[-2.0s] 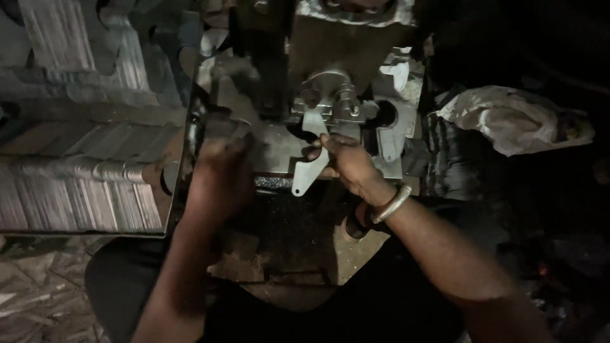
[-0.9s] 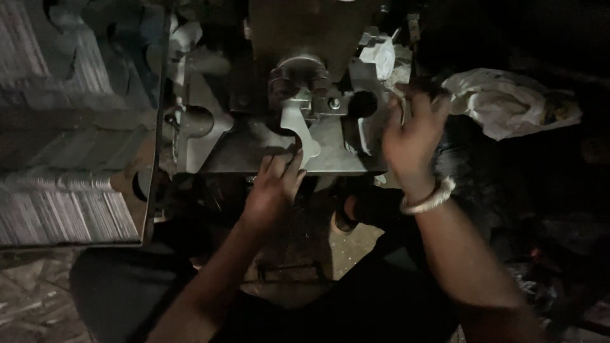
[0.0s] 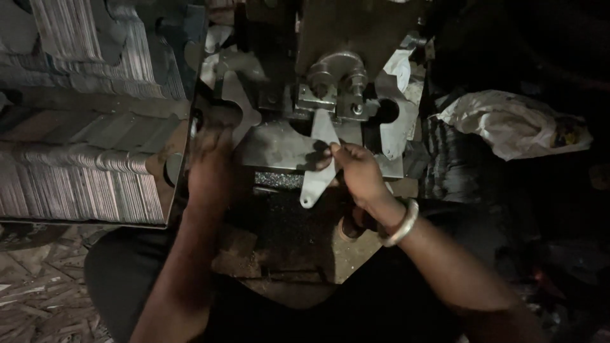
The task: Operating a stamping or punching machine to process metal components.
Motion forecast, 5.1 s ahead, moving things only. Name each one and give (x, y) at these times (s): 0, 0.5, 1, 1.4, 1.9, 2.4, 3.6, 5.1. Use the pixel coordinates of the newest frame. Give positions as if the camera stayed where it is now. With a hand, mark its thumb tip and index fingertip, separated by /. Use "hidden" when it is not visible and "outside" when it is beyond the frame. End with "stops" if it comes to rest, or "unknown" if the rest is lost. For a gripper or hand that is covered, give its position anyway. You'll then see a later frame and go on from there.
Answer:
flat notched metal plate: (323, 158) (316, 147) (326, 175) (395, 123) (401, 116) (401, 116) (401, 116) hidden
flat notched metal plate: (242, 111) (245, 109) (315, 149) (324, 140) (325, 141) (314, 179) (323, 157) hidden
stack of punched metal plates: (399, 119) (399, 119) (399, 119) (399, 119) (399, 119) (399, 119) (399, 119) (315, 149)
left hand: (237, 152)/(229, 127) (239, 155)/(236, 125) (301, 185)/(299, 169) (322, 178)/(323, 151) (321, 179)/(322, 152) (305, 191)/(299, 158) (261, 147)/(256, 121) (335, 149)/(318, 132)
right hand: (333, 144)/(323, 157) (326, 132)/(316, 141) (339, 153)/(341, 163) (407, 113)/(414, 108) (371, 135)/(373, 128) (329, 186)/(321, 174) (334, 145)/(329, 148) (321, 120)/(320, 100)

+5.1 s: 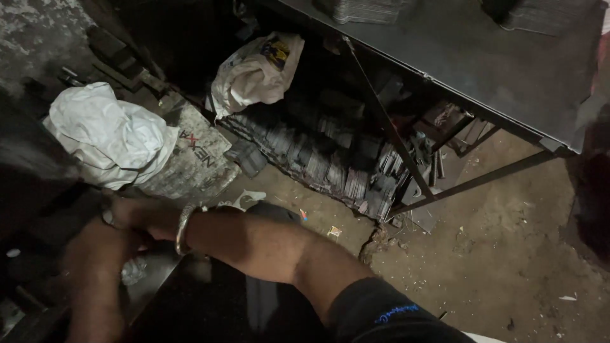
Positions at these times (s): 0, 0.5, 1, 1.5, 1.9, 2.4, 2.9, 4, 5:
stack of punched metal plates: (132, 255) (194, 178) (137, 198) (125, 200) (140, 192) (129, 199) (142, 194) (142, 194) (125, 202)
left hand: (146, 242)/(118, 240) (187, 187)/(173, 177) (144, 188)/(122, 168) (125, 187)/(108, 174) (150, 180)/(135, 167) (141, 189)/(131, 167) (148, 192)/(129, 166) (144, 180)/(142, 163) (119, 241)/(144, 215)
right hand: (111, 225)/(103, 202) (203, 155)/(188, 160) (146, 156)/(162, 159) (135, 155)/(132, 157) (138, 162)/(147, 156) (144, 190)/(135, 162) (159, 181)/(154, 155) (162, 178)/(158, 157) (118, 195)/(172, 167)

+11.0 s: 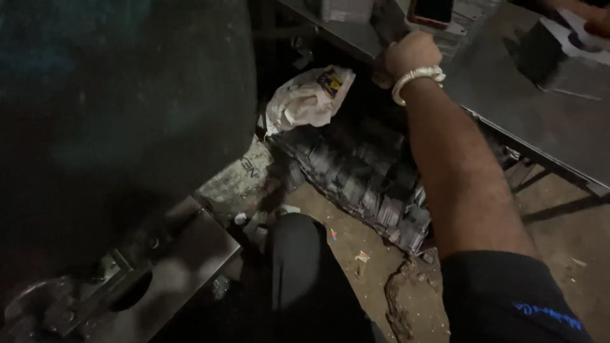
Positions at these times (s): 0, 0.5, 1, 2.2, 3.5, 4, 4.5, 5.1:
right hand: (393, 44)/(412, 52) (404, 33)/(422, 38) (409, 27)/(422, 35) (243, 323)/(240, 302) (256, 287)/(250, 288) unknown

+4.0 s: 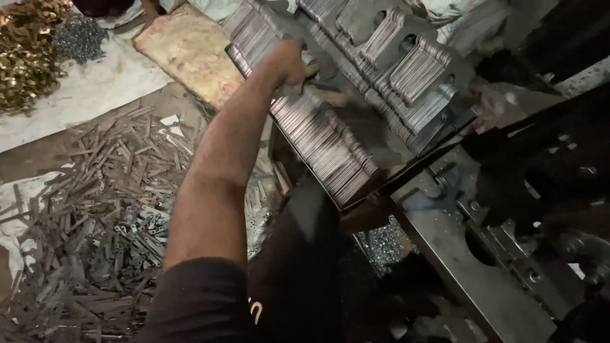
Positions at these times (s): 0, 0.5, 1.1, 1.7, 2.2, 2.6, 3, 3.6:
bundle of metal blanks: (313, 65) (326, 85) (467, 239) (461, 271) (461, 275) (453, 271) (444, 263) (449, 175)
left hand: (313, 79)/(299, 50) (322, 101)/(309, 68) (466, 264)/(455, 227) (456, 286)/(471, 252) (456, 285)/(464, 272) (463, 285)/(468, 269) (444, 272)/(450, 256) (414, 203)/(454, 175)

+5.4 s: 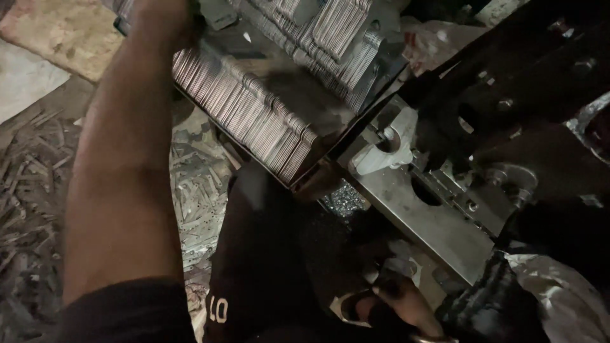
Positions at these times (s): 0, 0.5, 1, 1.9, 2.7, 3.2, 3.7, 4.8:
bundle of metal blanks: (191, 19) (190, 21) (189, 24) (179, 25) (418, 203) (415, 218) (411, 233) (399, 135)
right hand: (376, 289)/(381, 287) (377, 290)/(379, 281) (378, 290)/(374, 285) (375, 287)/(378, 267) (365, 265)/(359, 238) (445, 284)/(439, 261) (450, 296)/(442, 271) (375, 293)/(385, 239)

